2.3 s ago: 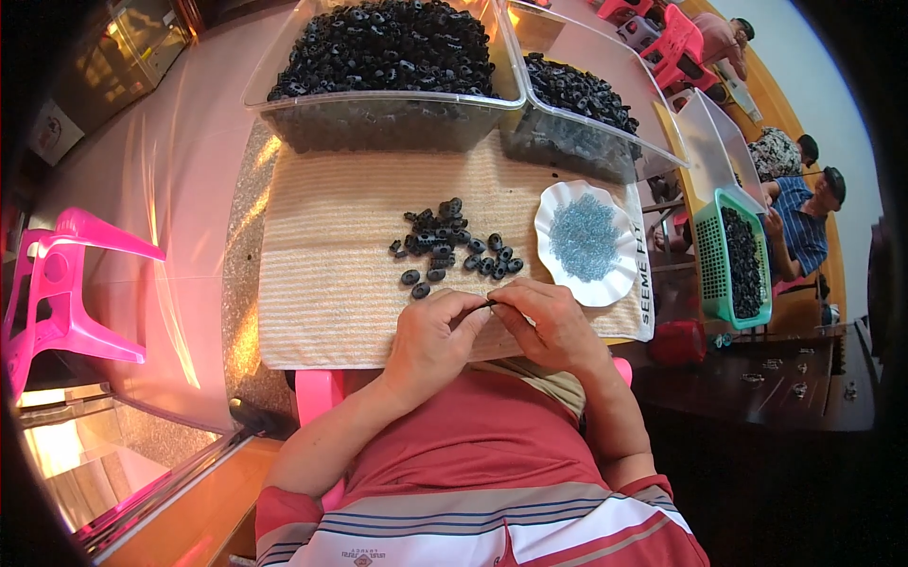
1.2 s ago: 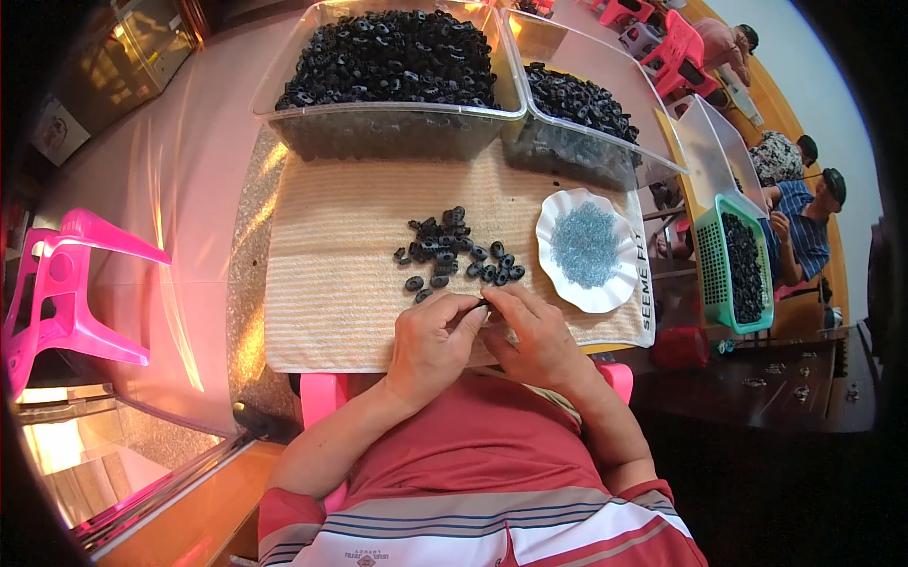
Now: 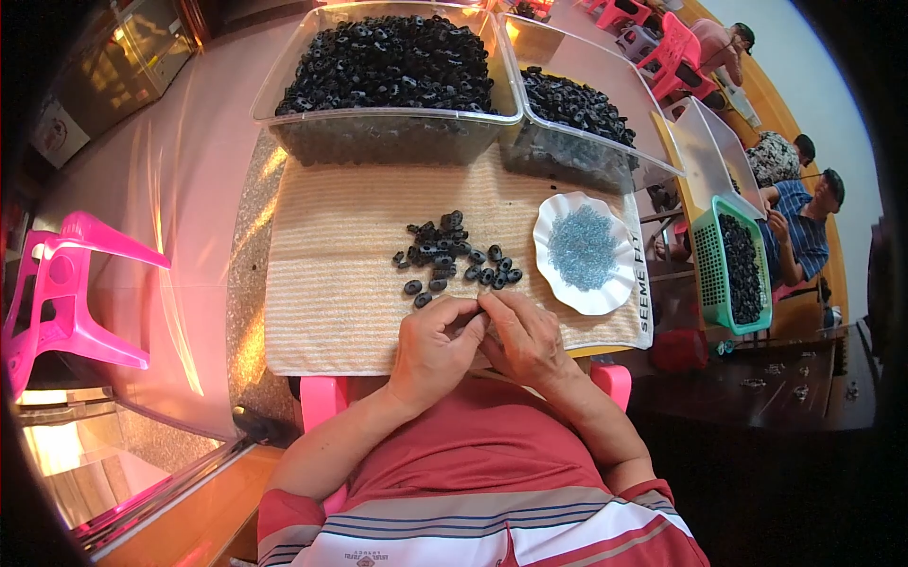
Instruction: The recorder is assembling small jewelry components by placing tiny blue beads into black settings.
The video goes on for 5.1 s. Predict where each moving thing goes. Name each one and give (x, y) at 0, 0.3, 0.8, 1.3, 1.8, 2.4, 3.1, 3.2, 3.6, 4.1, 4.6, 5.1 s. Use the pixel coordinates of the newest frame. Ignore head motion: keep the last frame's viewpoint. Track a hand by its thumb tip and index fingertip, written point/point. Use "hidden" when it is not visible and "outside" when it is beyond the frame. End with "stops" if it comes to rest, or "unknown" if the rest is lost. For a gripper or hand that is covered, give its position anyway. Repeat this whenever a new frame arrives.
right hand: (484, 327)/(485, 295) (480, 328)/(483, 295) (481, 332)/(484, 297) (480, 333)/(488, 296) (482, 333)/(488, 298) (492, 330)/(489, 301) (500, 314)/(498, 306) (500, 311)/(496, 300) (500, 311)/(494, 301) (510, 307)/(503, 299) (494, 315)/(495, 308) (493, 316)/(490, 321)

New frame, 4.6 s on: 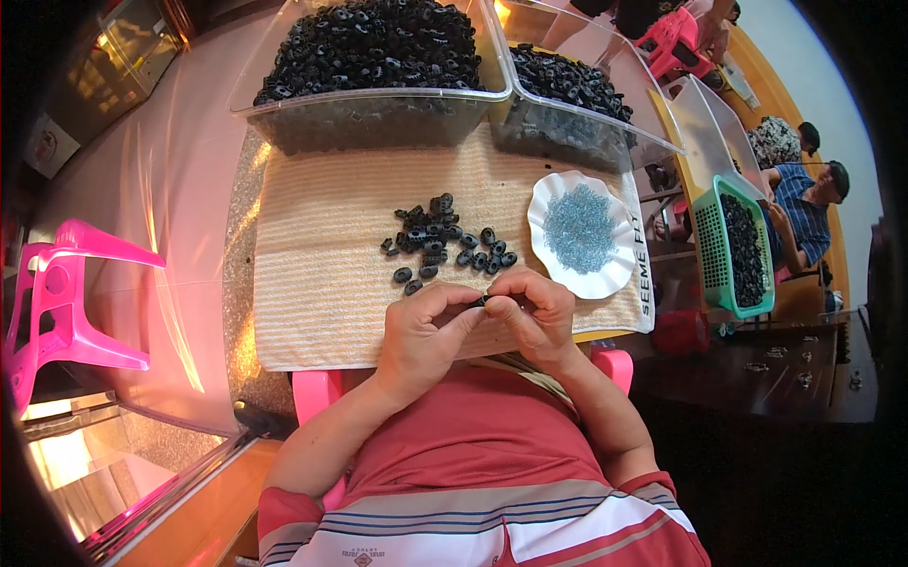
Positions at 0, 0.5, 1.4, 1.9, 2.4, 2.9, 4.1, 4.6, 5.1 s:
black oval plastic setting: (478, 302) (479, 308) (480, 304) (485, 308) (483, 310) (488, 323) hidden hidden hidden
black oval plastic cap: (488, 299) (485, 306) (486, 303) (491, 308) (489, 310) (492, 323) hidden hidden hidden
left hand: (481, 311)/(478, 296) (478, 315)/(476, 303) (479, 312)/(475, 300) (478, 317)/(477, 302) (477, 319)/(478, 299) (483, 332)/(486, 311) (483, 323)/(479, 305) (473, 314)/(469, 304) (462, 302)/(459, 291)
right hand: (488, 302)/(490, 294) (487, 303)/(484, 308) (495, 299)/(489, 300) (507, 297)/(494, 298) (503, 303)/(494, 302) (500, 309)/(488, 280) (515, 270)/(505, 276) (619, 83)/(634, 60) (508, 231)/(504, 211)

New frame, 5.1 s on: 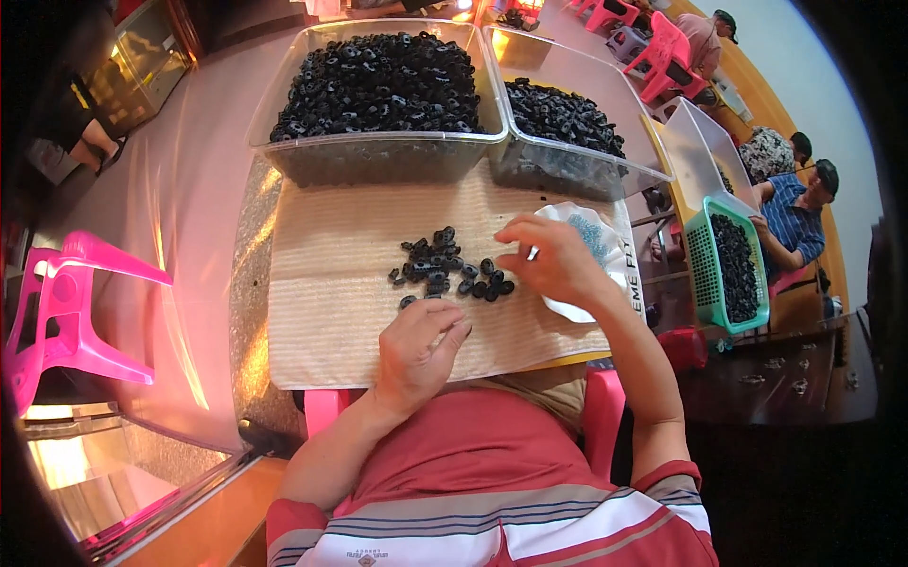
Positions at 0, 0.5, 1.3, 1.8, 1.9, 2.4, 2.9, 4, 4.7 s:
black oval plastic setting: hidden (463, 330) (454, 311) (464, 322) (464, 321) (470, 327) (473, 330) (477, 333) (479, 334)
left hand: (464, 328)/(460, 318) (434, 303)/(432, 296) (449, 311)/(450, 299) (460, 324)/(461, 311) (459, 322)/(461, 311) (467, 331)/(469, 319) (471, 333)/(472, 321) (475, 336)/(477, 325) (477, 336)/(480, 326)
right hand: (506, 261)/(502, 243) (472, 286)/(469, 265) (455, 329)/(460, 303) (499, 315)/(500, 298) (531, 289)/(534, 271) (557, 270)/(556, 263) (557, 269)/(553, 266) (546, 256)/(539, 249) (566, 252)/(563, 244)

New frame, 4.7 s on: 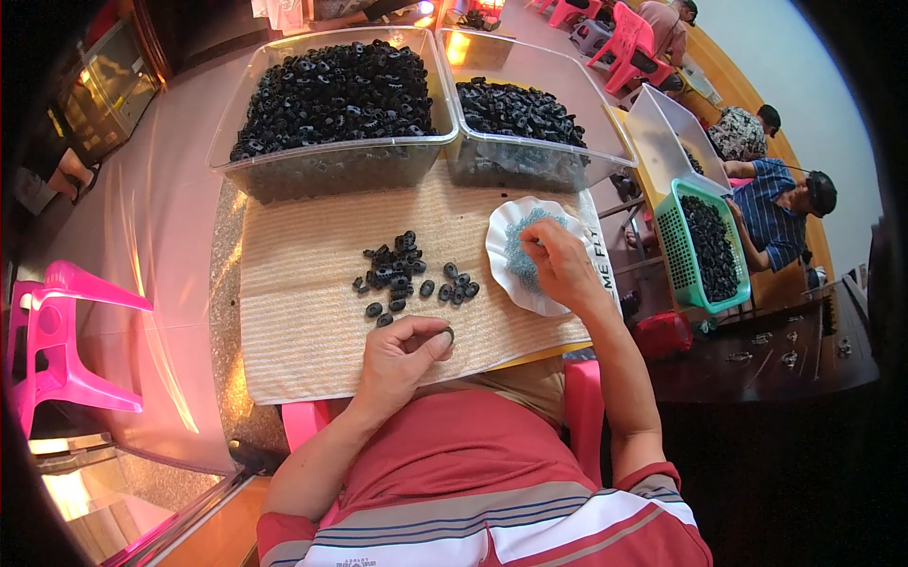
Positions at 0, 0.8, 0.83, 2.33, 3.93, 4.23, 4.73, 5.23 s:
black oval plastic setting: (447, 335) (457, 337) (458, 338) (366, 288) (419, 309) (426, 312) (426, 315) (435, 315)
black oval plastic cap: hidden hidden hidden (443, 315) (426, 299) (433, 307) (441, 303) (449, 299)
tiny blue bead: (522, 238) (466, 329) (466, 331) hidden hidden hidden hidden hidden
left hand: (445, 337)/(448, 326) (452, 347)/(452, 330) (453, 347)/(452, 330) (370, 295)/(365, 278) (418, 316)/(415, 305) (424, 322)/(423, 309) (427, 324)/(424, 310) (430, 327)/(429, 312)
right hand: (530, 246)/(526, 238) (471, 332)/(470, 329) (471, 334)/(470, 331) (445, 326)/(443, 312) (433, 302)/(425, 297) (436, 309)/(430, 307) (452, 295)/(445, 292) (452, 304)/(442, 291)

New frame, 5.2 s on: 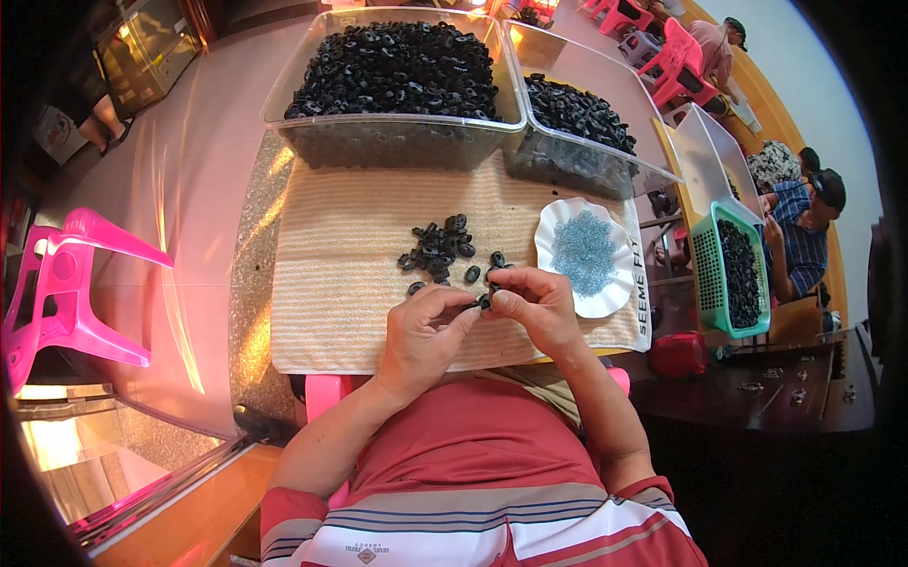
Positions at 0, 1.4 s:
black oval plastic cap: (494, 288) (481, 308)
right hand: (496, 292)/(487, 279) (481, 312)/(480, 310)

